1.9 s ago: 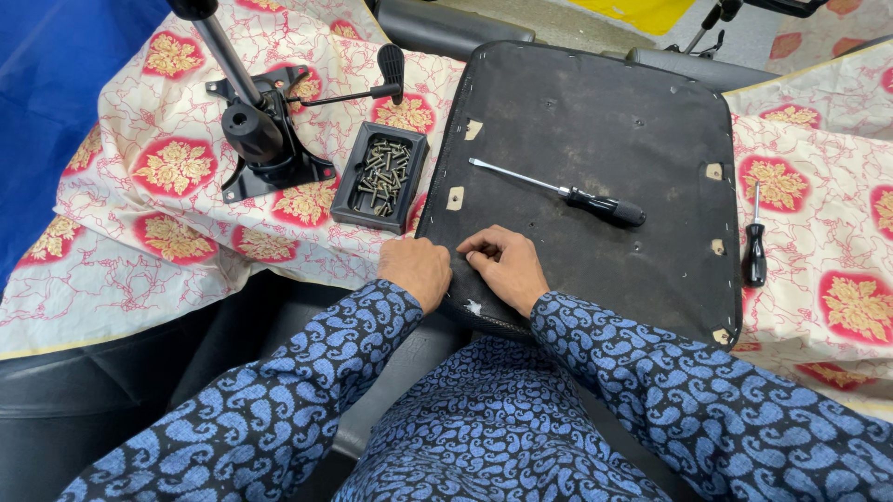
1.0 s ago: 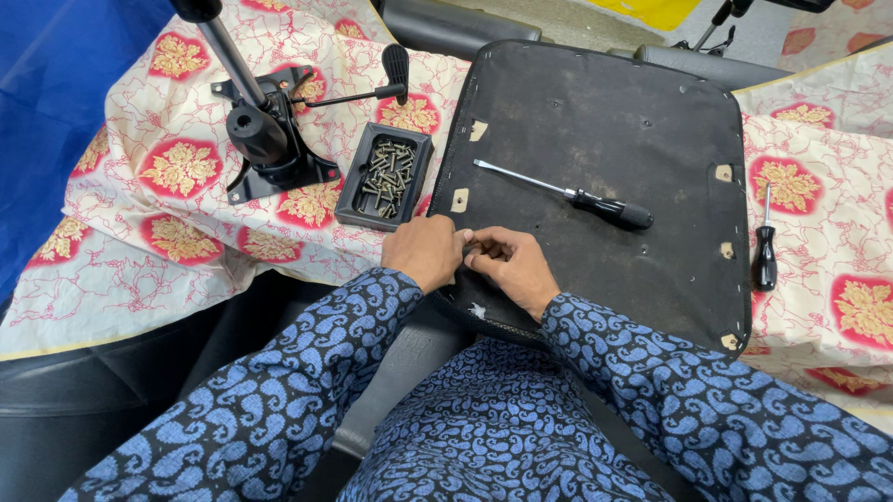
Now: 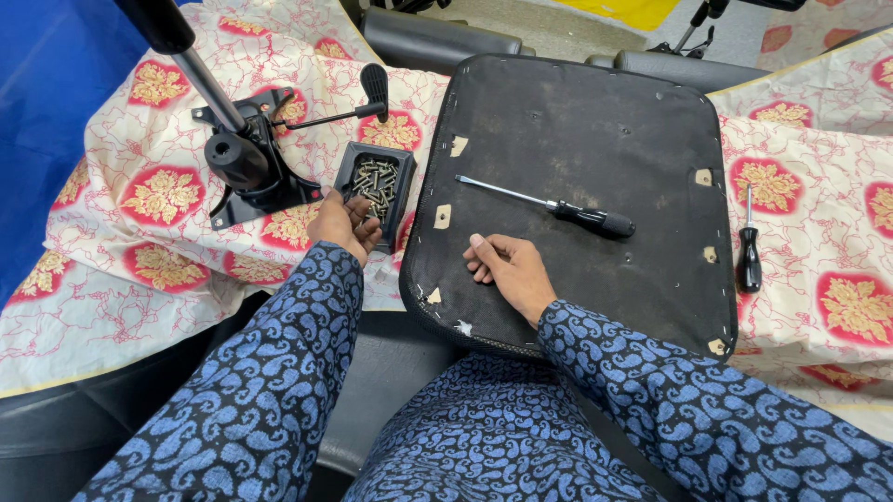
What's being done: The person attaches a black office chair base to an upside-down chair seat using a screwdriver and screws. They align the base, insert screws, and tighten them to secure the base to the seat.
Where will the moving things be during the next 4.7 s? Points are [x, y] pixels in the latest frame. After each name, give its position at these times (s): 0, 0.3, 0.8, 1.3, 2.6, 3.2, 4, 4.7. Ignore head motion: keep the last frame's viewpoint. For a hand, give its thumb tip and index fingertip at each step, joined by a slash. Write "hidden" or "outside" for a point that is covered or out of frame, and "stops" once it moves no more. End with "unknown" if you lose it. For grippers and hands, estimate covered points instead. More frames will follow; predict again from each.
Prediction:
large black-handled screwdriver: [560, 208] [560, 208] [565, 211] [770, 264] [775, 241] [790, 268] [731, 299] [727, 300]
left hand: [333, 187]/[360, 201] [414, 187]/[410, 192] [486, 230]/[479, 221] [496, 246]/[486, 225] [498, 247]/[486, 228] [496, 249]/[484, 231] [493, 247]/[486, 225] [443, 265]/[432, 220]
right hand: [475, 240]/[466, 259] [489, 240]/[487, 244] [576, 237]/[582, 222] [761, 287]/[775, 291] [804, 290]/[781, 290] [841, 319]/[800, 323] [812, 288]/[803, 310] [772, 304]/[760, 328]

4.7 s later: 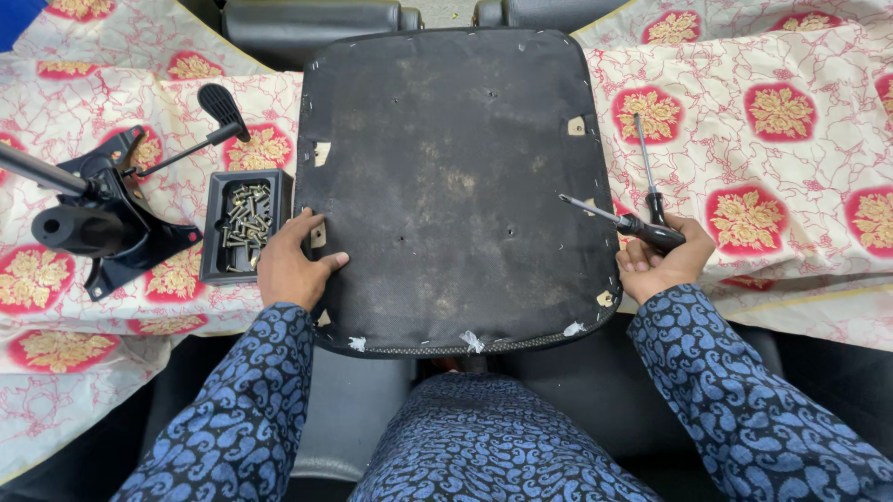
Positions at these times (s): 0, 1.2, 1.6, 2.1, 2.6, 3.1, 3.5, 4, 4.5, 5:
large black-handled screwdriver: [628, 224] [628, 193] [684, 187] [672, 178] [734, 221] stops
black office chair base with gas lift and mounting plate: [53, 177] [53, 177] [53, 177] [53, 177] [53, 177] [53, 177] outside outside [91, 113] [359, 71]
left hand: [343, 261]/[318, 218] [347, 261]/[323, 204] [341, 267]/[317, 210] [328, 260]/[306, 214] [174, 247]/[115, 240] outside outside outside [66, 26]/outside outside
right hand: [675, 215]/[666, 243] [690, 218]/[652, 236] [710, 205]/[693, 225] [681, 216]/[695, 206] [473, 193]/[470, 185] [318, 253]/[312, 237] [270, 279]/[255, 242] [255, 256]/[246, 219] [271, 221]/[271, 165] [346, 174]/[384, 86]

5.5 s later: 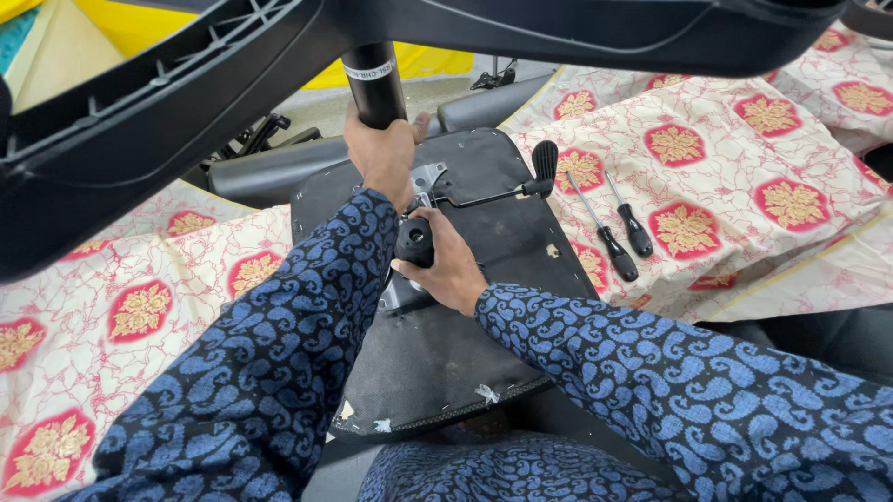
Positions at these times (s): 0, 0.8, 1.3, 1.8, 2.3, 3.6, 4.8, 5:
black office chair base with gas lift and mounting plate: [398, 174] [401, 184] [413, 185] [408, 190] stops
left hand: [421, 127]/[384, 102] [425, 151]/[383, 121] [400, 327]/[382, 293] [390, 320]/[380, 298] stops
right hand: [396, 264]/[414, 214] [400, 282]/[415, 221] [492, 292]/[496, 257] [491, 289]/[492, 266] stops

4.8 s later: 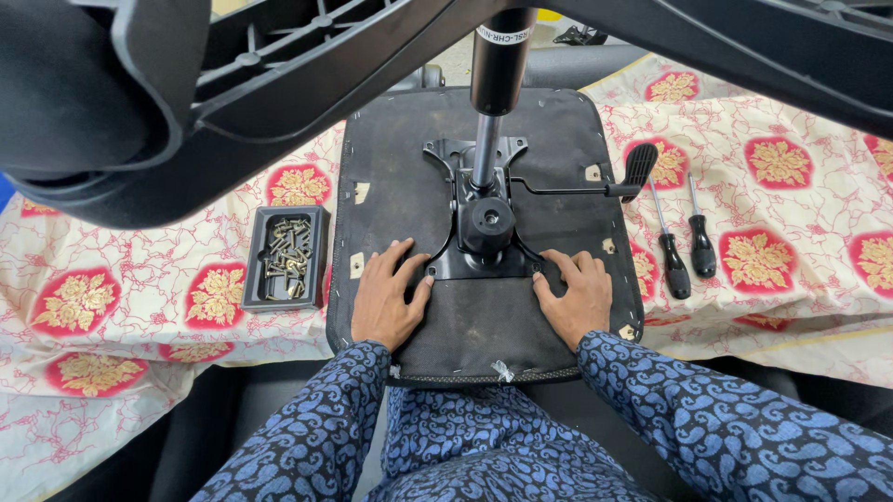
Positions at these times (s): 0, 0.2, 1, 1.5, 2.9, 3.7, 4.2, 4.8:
large black-handled screwdriver: [698, 223] [698, 223] [698, 223] [698, 223] [698, 223] [698, 223] [696, 215] [739, 217]
left hand: [428, 279]/[424, 254] [429, 280]/[424, 255] [268, 268]/[268, 256] [286, 277]/[274, 275] [432, 255]/[429, 252] stops
right hand: [538, 276]/[543, 254] [538, 277]/[544, 254] [539, 272]/[543, 252] [541, 270]/[544, 250] [539, 268]/[543, 248] [560, 256]/[565, 238] [697, 248]/[725, 251] [800, 238]/[784, 248]

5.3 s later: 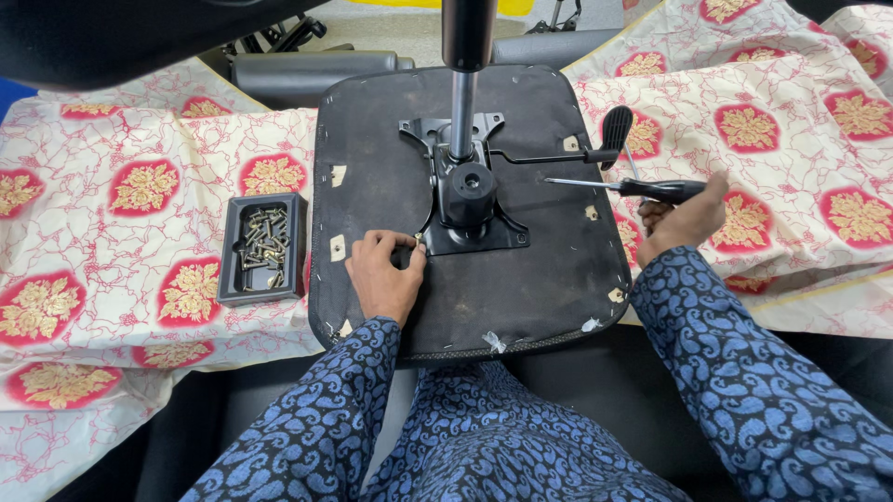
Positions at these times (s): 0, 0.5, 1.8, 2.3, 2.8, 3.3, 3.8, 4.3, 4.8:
large black-handled screwdriver: [629, 187] [515, 196] [447, 190] [451, 190] [449, 194] [444, 191] [425, 189] [412, 192] [415, 195]
right hand: [725, 173]/[686, 185] [520, 159]/[536, 148] [437, 180]/[464, 141] [443, 175]/[468, 138] [438, 190]/[458, 155] [438, 177]/[461, 141] [403, 175]/[409, 133] [385, 171]/[377, 131] [394, 184]/[387, 144]

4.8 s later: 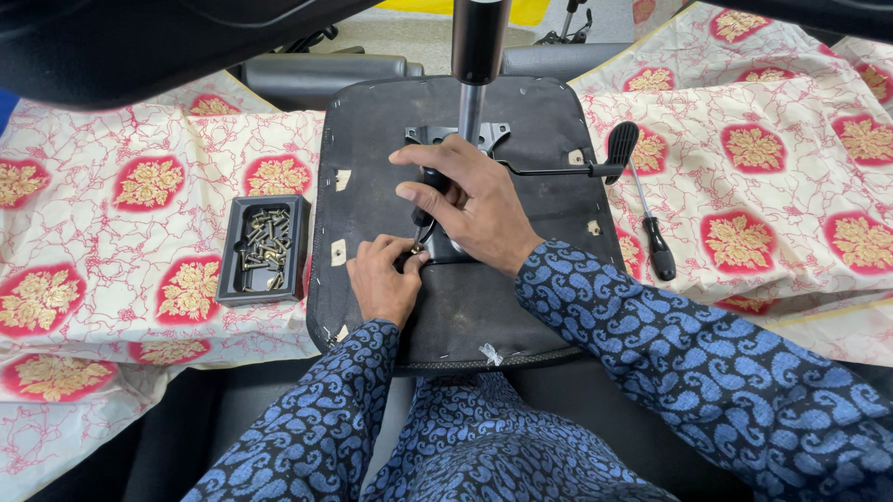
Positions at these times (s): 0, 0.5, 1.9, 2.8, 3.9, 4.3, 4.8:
right hand: [403, 194]/[397, 154] [399, 189]/[393, 147] [412, 175]/[399, 134] [412, 170]/[401, 132] [414, 169]/[401, 121] [407, 174]/[394, 139] [402, 181]/[397, 143]

